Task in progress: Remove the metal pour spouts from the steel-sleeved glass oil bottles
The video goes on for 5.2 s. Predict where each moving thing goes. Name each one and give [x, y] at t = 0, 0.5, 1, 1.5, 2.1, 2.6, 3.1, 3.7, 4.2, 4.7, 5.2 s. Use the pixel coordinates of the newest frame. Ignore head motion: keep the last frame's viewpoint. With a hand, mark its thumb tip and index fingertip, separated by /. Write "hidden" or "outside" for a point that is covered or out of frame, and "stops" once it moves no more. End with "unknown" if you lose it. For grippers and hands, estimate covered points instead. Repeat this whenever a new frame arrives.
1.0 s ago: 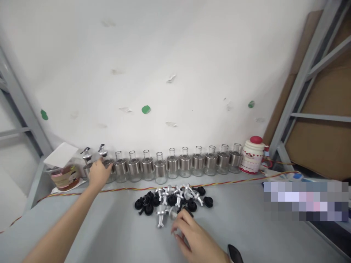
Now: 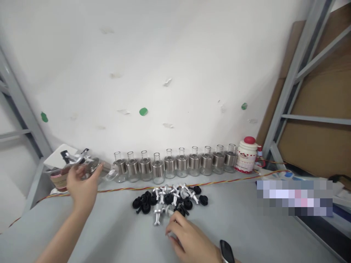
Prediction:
steel-sleeved glass oil bottle: [99, 169] [150, 206] [126, 201] [134, 204] [97, 183] hidden hidden [106, 169] stops
silver metal pour spout: [71, 159] [130, 170] [163, 194] [173, 211] [192, 205] [172, 218] [168, 228] [166, 231] [167, 223] [167, 216] [165, 242]
black ribbed spout stopper: hidden [134, 177] [156, 194] [168, 210] [186, 203] [166, 216] [162, 227] [160, 228] hidden hidden hidden
black spout flip cap: [65, 155] hidden hidden hidden [204, 212] [183, 220] [180, 228] [178, 229] [177, 219] [171, 214] [172, 228]
left hand: [102, 164]/[81, 160] [143, 192]/[141, 176] [141, 199]/[154, 188] [152, 211]/[168, 202] [115, 180]/[114, 169] unknown
right hand: [176, 239]/[166, 237] [179, 203]/[171, 213] [186, 204]/[177, 198] [176, 205]/[175, 218] [194, 209]/[191, 213] [175, 220]/[177, 229] [172, 229]/[173, 238] [169, 227]/[173, 241] [179, 201]/[174, 224] [179, 209]/[177, 228] [171, 229]/[172, 236]

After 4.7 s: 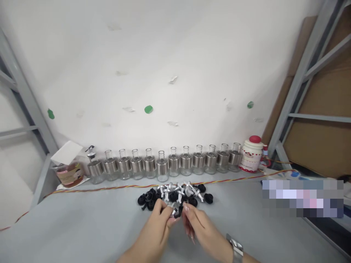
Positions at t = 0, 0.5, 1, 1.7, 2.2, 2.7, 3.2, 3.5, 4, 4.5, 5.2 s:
silver metal pour spout: [175, 213] [174, 238] [161, 226] [173, 223] [178, 231] [176, 228] [176, 228] [182, 214] [180, 219] [181, 225] [177, 215]
black ribbed spout stopper: hidden hidden [157, 238] [169, 230] [173, 239] [171, 235] [170, 228] [177, 215] [175, 220] [176, 223] [172, 217]
black spout flip cap: [180, 210] [180, 224] [178, 218] [174, 210] hidden hidden hidden hidden hidden hidden hidden
left hand: [175, 216]/[178, 224] [175, 215]/[179, 239] [164, 200]/[165, 235] [178, 231]/[177, 231] [183, 242]/[183, 242] [190, 239]/[184, 233] [173, 236]/[173, 200] [177, 224]/[176, 213] [176, 218]/[179, 225] [175, 222]/[177, 224] [174, 207]/[175, 218]
right hand: [186, 206]/[184, 225] [179, 226]/[179, 232] [186, 213]/[191, 226] [180, 221]/[173, 202] [181, 222]/[179, 224] [191, 195]/[187, 200] [179, 213]/[181, 225] [181, 200]/[184, 214] [182, 203]/[185, 222] [180, 205]/[181, 224] [183, 210]/[183, 223]

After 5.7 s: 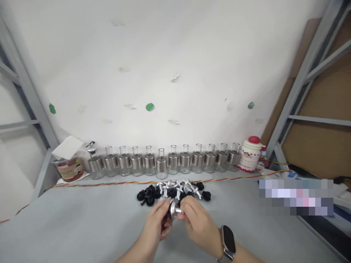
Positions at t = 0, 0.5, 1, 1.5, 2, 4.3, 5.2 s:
steel-sleeved glass oil bottle: [96, 165] [96, 165] [96, 165] [96, 165] [96, 165] [102, 163] [138, 193]
silver metal pour spout: [175, 210] [175, 209] [179, 216] [175, 210] [181, 196] hidden hidden
silver metal pour spout: [92, 149] [92, 149] [92, 149] [92, 149] [92, 149] [77, 146] [176, 203]
black ribbed spout stopper: [169, 210] [169, 211] [172, 215] [169, 211] [155, 192] hidden hidden
black ribbed spout stopper: [93, 154] [93, 154] [93, 154] [93, 154] [93, 154] [86, 152] [167, 201]
black spout flip cap: [90, 143] [90, 143] [90, 143] [90, 143] [90, 143] [70, 140] [185, 204]
left hand: [171, 198]/[171, 211] [170, 198]/[171, 212] [172, 212]/[172, 217] [170, 200]/[172, 211] [158, 193]/[156, 197] [115, 159]/[100, 155] [143, 196]/[158, 187]
right hand: [181, 213]/[180, 219] [178, 198]/[183, 215] [180, 204]/[190, 226] [179, 208]/[181, 222] [184, 198]/[184, 205] [185, 204]/[181, 191] [179, 207]/[180, 205]

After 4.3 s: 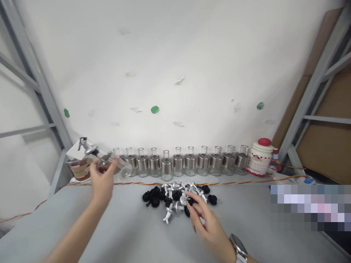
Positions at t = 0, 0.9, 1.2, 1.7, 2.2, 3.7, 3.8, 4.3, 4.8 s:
steel-sleeved glass oil bottle: [110, 164] [144, 193] [146, 194] [145, 194] [143, 195] [151, 207] [151, 206] [155, 209] [161, 217]
silver metal pour spout: [88, 148] [180, 206] [181, 210] [176, 206] [178, 210] [176, 216] [176, 213] [178, 217] [181, 220]
black ribbed spout stopper: [95, 153] [172, 203] [172, 206] [168, 203] [169, 207] [169, 214] [168, 211] [171, 215] [174, 218]
black spout flip cap: [82, 142] [189, 207] [191, 213] [184, 211] [185, 217] [187, 220] [185, 217] [189, 220] [191, 222]
left hand: [122, 161]/[109, 156] [148, 197]/[163, 189] [149, 199]/[164, 191] [148, 201]/[161, 187] [149, 200]/[160, 189] [153, 220]/[166, 198] [153, 219]/[166, 197] [155, 223]/[168, 199] [157, 234]/[173, 210]
right hand: [190, 207]/[186, 194] [183, 209]/[184, 207] [180, 219]/[189, 219] [186, 216]/[182, 208] [191, 216]/[183, 212] [195, 228]/[189, 219] [193, 225]/[188, 216] [198, 229]/[191, 225] [201, 233]/[193, 229]

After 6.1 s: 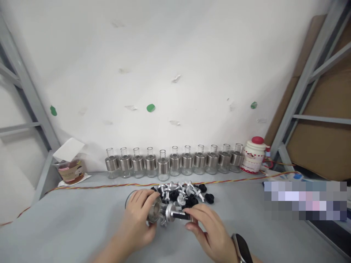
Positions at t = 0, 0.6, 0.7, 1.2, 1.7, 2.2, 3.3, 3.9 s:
steel-sleeved glass oil bottle: [146, 207] [148, 209] [151, 213] [130, 190] [150, 205] [154, 223] [157, 224] [154, 221]
silver metal pour spout: [171, 213] [175, 220] [175, 222] [133, 175] [169, 191] [182, 209] stops
black ribbed spout stopper: [164, 211] [167, 217] [168, 219] [166, 206] [163, 197] [176, 210] [178, 214] [176, 211]
black spout flip cap: [182, 216] [187, 226] [188, 228] [135, 167] [175, 186] [189, 204] hidden hidden
left hand: [148, 219]/[160, 196] [149, 225]/[165, 202] [150, 230]/[167, 206] [135, 193]/[131, 177] [147, 209]/[158, 188] [153, 230]/[169, 205] [156, 230]/[171, 208] [155, 227]/[170, 206]
right hand: [191, 227]/[185, 212] [193, 232]/[187, 228] [194, 234]/[188, 231] [191, 198]/[188, 197] [185, 213]/[184, 188] [185, 207]/[187, 202] [202, 195]/[198, 211] [196, 190]/[190, 186]

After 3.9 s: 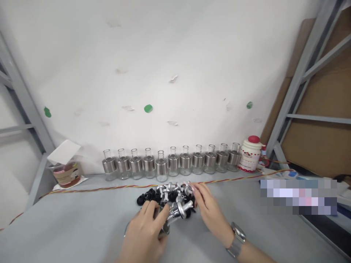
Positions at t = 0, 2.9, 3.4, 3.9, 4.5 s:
steel-sleeved glass oil bottle: [152, 224] [91, 173] stops
silver metal pour spout: [184, 209] [191, 205] [186, 209] [183, 214] [182, 224]
black ribbed spout stopper: [175, 213] [184, 208] [179, 212] [178, 215] [176, 223]
left hand: [154, 229]/[168, 207] [94, 165]/[90, 162] [107, 170]/[96, 166] [172, 213]/[174, 219] [175, 223]/[177, 226]
right hand: [195, 190]/[189, 186] [191, 195]/[190, 204] [189, 201]/[187, 213] [185, 203]/[182, 215] [180, 208]/[177, 219]

